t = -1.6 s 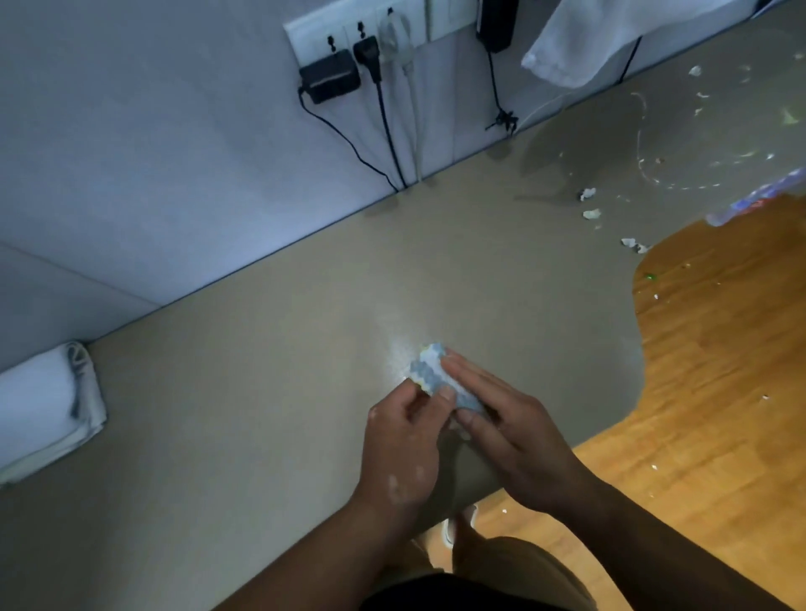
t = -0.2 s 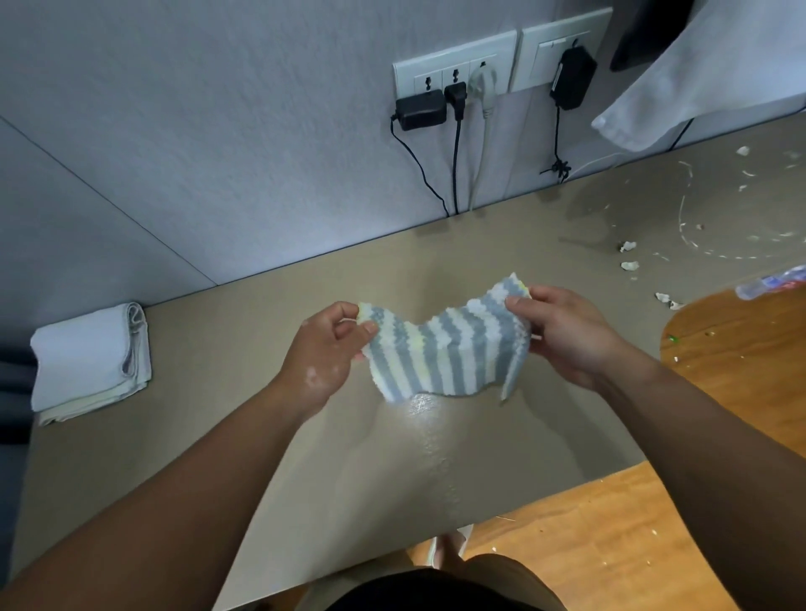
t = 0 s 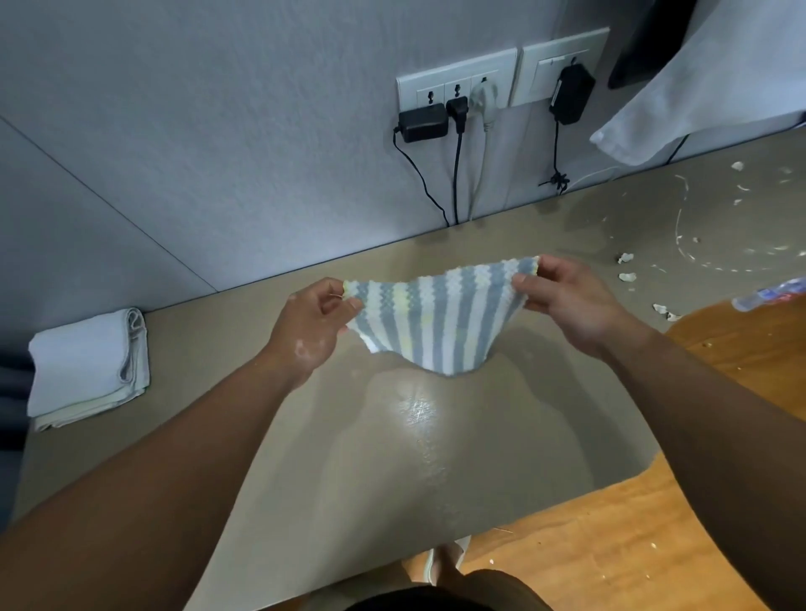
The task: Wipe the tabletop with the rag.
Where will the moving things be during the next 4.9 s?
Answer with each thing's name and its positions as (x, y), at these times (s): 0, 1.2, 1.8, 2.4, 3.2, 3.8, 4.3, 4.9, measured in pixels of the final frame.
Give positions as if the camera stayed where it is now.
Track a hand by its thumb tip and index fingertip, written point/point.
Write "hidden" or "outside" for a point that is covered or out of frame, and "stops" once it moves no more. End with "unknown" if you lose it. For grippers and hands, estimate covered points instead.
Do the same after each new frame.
blue and white striped rag: (438, 317) (435, 413) (492, 352) (499, 394) (600, 289) (584, 321) (654, 292) (611, 308)
left hand: (356, 301)/(362, 303) (356, 403)/(354, 400) (353, 392)/(339, 360) (370, 376)/(367, 348) (509, 285)/(498, 260) (531, 260)/(514, 235) stops
right hand: (512, 281)/(503, 277) (493, 373)/(498, 364) (465, 368)/(457, 341) (460, 412)/(461, 382) (573, 286)/(578, 261) (554, 320)/(568, 290) (627, 285)/(645, 262) (562, 304)/(595, 279)

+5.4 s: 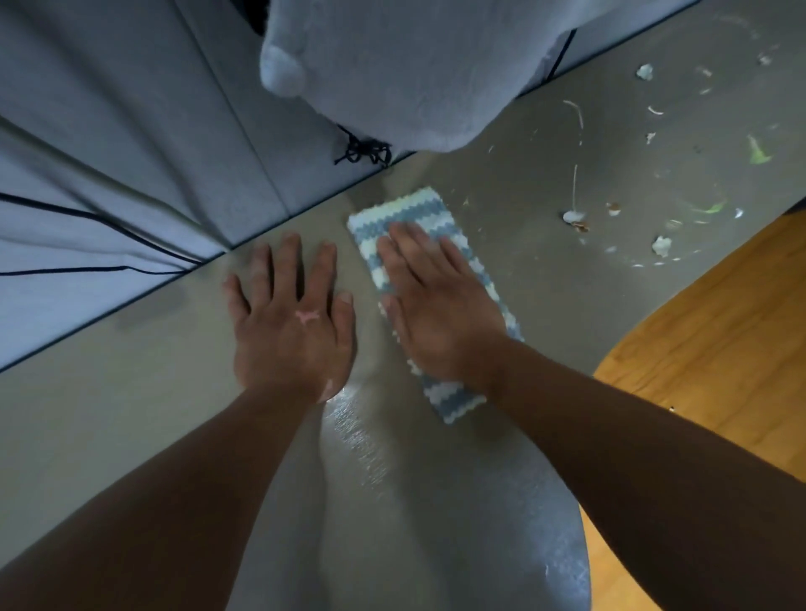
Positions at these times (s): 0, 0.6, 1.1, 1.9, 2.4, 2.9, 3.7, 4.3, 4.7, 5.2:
blue and white striped rag: (435, 302) (421, 284) (538, 180) (563, 158) (511, 265) (613, 223) (643, 256) (633, 280) (607, 288) (650, 250)
left hand: (339, 298)/(319, 249) (346, 290)/(325, 245) (392, 270)/(353, 242) (436, 256)/(400, 235) (433, 254)/(409, 196) (433, 251)/(408, 189) (526, 236)/(491, 180) (530, 232)/(497, 174) (528, 233)/(495, 177) (533, 209)/(500, 157)
right hand: (390, 290)/(391, 237) (375, 267)/(377, 210) (502, 141)/(534, 103) (538, 117)/(575, 85) (469, 227)/(495, 183) (583, 181)/(614, 149) (607, 235)/(619, 193) (610, 235)/(645, 211) (576, 275)/(580, 230) (617, 212)/(642, 176)

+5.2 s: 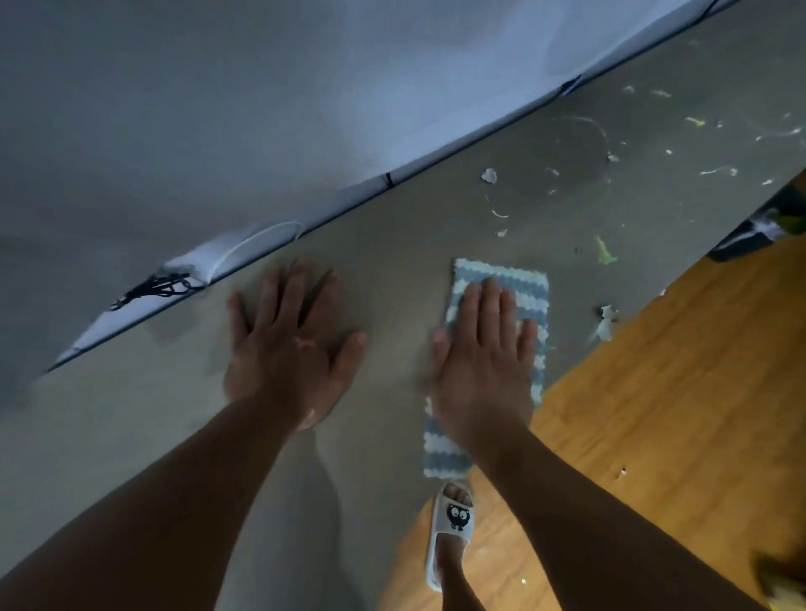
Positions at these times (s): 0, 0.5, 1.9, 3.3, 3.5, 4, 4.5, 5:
blue and white striped rag: (486, 368) (454, 304) (542, 183) (512, 349) (542, 330) (660, 246) (602, 288) (591, 215)
round white shell scrap: (489, 175) (489, 175) (581, 138) (592, 141) (592, 141) (592, 141) (592, 141) (615, 125)
left hand: (355, 331)/(329, 272) (394, 293)/(350, 253) (450, 266)/(409, 224) (431, 266)/(404, 226) (431, 268)/(403, 231) (437, 267)/(403, 225) (448, 259)/(401, 225) (520, 214)/(477, 181)
right hand: (447, 330)/(479, 287) (407, 286)/(408, 239) (504, 150)/(516, 119) (471, 325)/(488, 275) (508, 323)/(517, 276) (628, 227)/(638, 199) (561, 270)/(576, 231) (558, 193)/(551, 156)

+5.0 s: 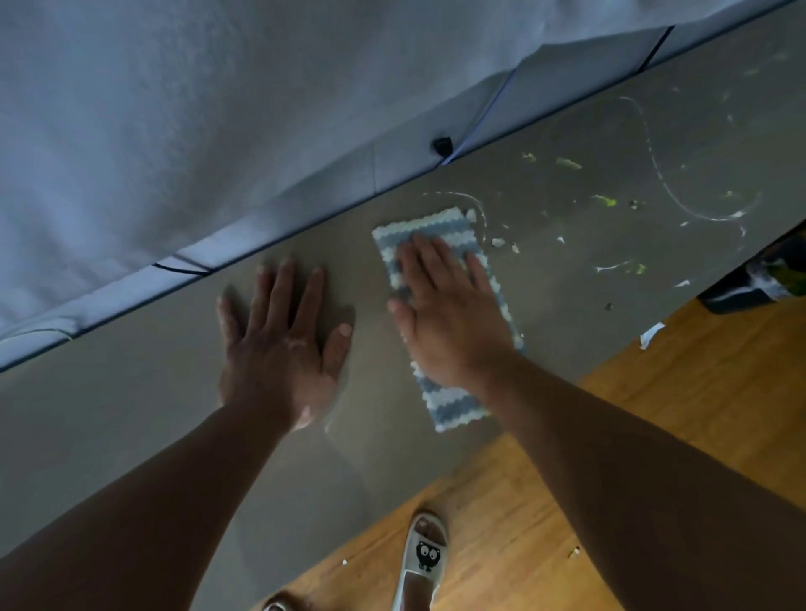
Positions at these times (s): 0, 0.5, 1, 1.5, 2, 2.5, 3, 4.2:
blue and white striped rag: (447, 317) (419, 305) (518, 234) (407, 319) (410, 416) (614, 308) (534, 336) (649, 293)
round white shell scrap: (472, 215) (524, 192) (568, 196) (582, 202) stops
left hand: (340, 321)/(313, 270) (351, 310)/(322, 262) (349, 311)/(320, 260) (324, 314)/(313, 263) (277, 331)/(274, 296) (398, 338)/(369, 287) (466, 271)/(434, 230) (471, 256)/(441, 208)
right hand: (399, 293)/(410, 242) (368, 282)/(381, 233) (474, 196)/(497, 160) (360, 299)/(355, 258) (379, 453)/(356, 403) (578, 288)/(581, 248) (492, 341)/(492, 291) (613, 264)/(633, 229)

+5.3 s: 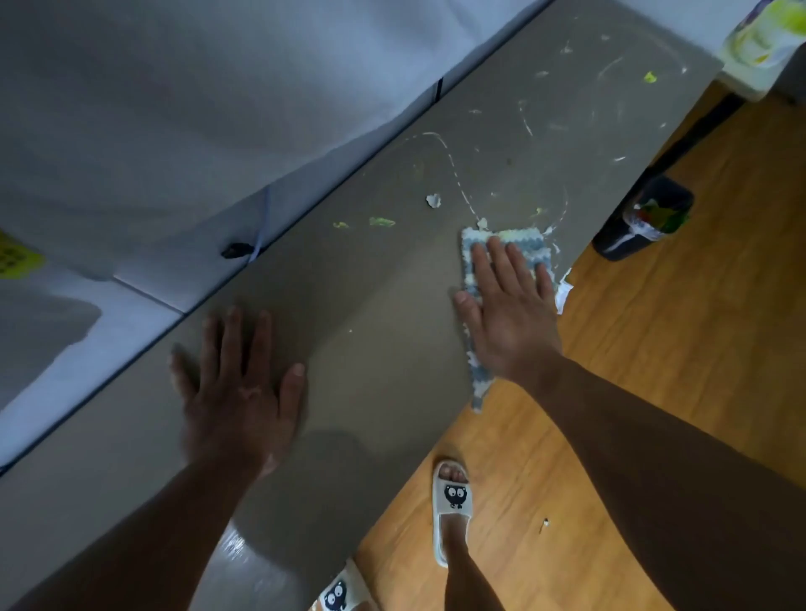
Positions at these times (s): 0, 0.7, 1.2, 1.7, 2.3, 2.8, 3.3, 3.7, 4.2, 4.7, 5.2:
blue and white striped rag: (508, 305) (392, 369) (422, 218) (416, 328) (431, 339) (431, 314) (421, 297) (442, 371) (422, 369) (418, 314) (437, 230)
round white shell scrap: (433, 200) (433, 200) (451, 179) (467, 175) stops
left hand: (292, 363)/(257, 318) (284, 361)/(257, 320) (282, 360)/(255, 320) (281, 359)/(253, 318) (370, 321)/(338, 290) (368, 259)/(358, 262) (398, 344)/(408, 330) (443, 427)/(447, 418) (327, 360)/(304, 343) (279, 365)/(245, 320) (276, 365)/(246, 325)
right hand: (466, 288)/(483, 244) (334, 398)/(316, 339) (356, 216)/(364, 167) (344, 352)/(348, 285) (405, 281)/(380, 240) (417, 235)/(416, 229) (484, 314)/(470, 303) (505, 388)/(499, 386) (436, 360)/(401, 348) (383, 328)/(378, 280) (404, 237)/(408, 198)

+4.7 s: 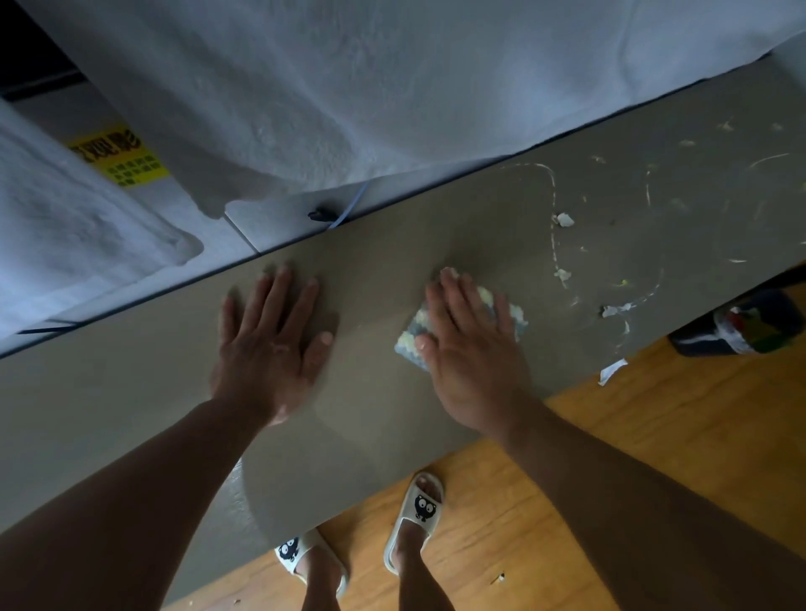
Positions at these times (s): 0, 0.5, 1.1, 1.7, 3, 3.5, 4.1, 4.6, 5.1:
blue and white striped rag: (462, 335) (512, 262) (525, 363) (469, 331) (591, 182) (567, 200) (493, 273) (649, 211) (550, 253)
round white shell scrap: (564, 219) (564, 219) (564, 219) (564, 219) (659, 200) (719, 189) (719, 189) (718, 197) (720, 197)
left hand: (320, 331)/(307, 278) (317, 329)/(305, 283) (379, 321)/(361, 275) (419, 277)/(398, 233) (422, 265)/(405, 220) (422, 266)/(406, 219) (426, 266)/(407, 219) (511, 257)/(487, 205) (495, 242)/(484, 209)
right hand: (425, 335)/(437, 288) (478, 257)/(497, 220) (490, 372)/(498, 321) (433, 339)/(450, 287) (561, 166)/(586, 139) (535, 191)/(555, 154) (454, 272)/(477, 234) (615, 194)/(644, 169) (517, 240)/(543, 211)

